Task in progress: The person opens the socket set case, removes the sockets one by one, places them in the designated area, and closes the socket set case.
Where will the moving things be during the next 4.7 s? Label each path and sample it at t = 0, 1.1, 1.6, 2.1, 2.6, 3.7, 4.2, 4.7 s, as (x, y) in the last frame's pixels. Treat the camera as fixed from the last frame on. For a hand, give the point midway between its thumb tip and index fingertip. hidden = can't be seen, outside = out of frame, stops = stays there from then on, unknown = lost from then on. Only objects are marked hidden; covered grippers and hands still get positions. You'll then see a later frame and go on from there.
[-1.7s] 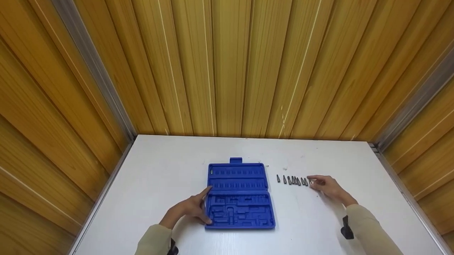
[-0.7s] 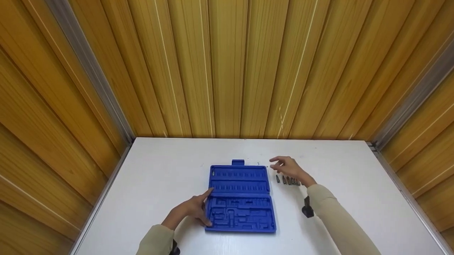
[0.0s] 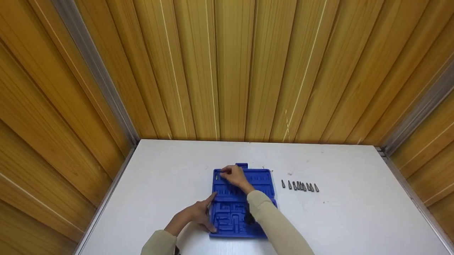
small metal bit socket: (216, 177) hidden (217, 176) (228, 175) (243, 174) (285, 171) (308, 176) (320, 183)
right hand: (225, 175) (219, 177) (221, 179) (232, 178) (247, 174) (288, 173) (311, 179) (323, 185)

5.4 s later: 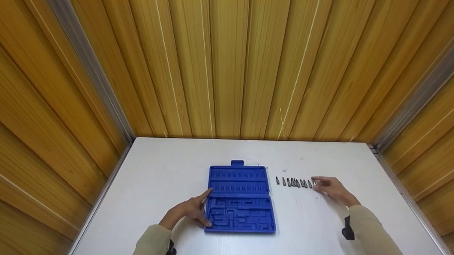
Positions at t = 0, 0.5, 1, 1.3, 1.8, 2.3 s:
left hand: (214, 209) (214, 209) (214, 209) (207, 195) (209, 191) (212, 188)
right hand: (317, 185) (316, 186) (313, 178) (290, 178) (268, 181) (269, 183)

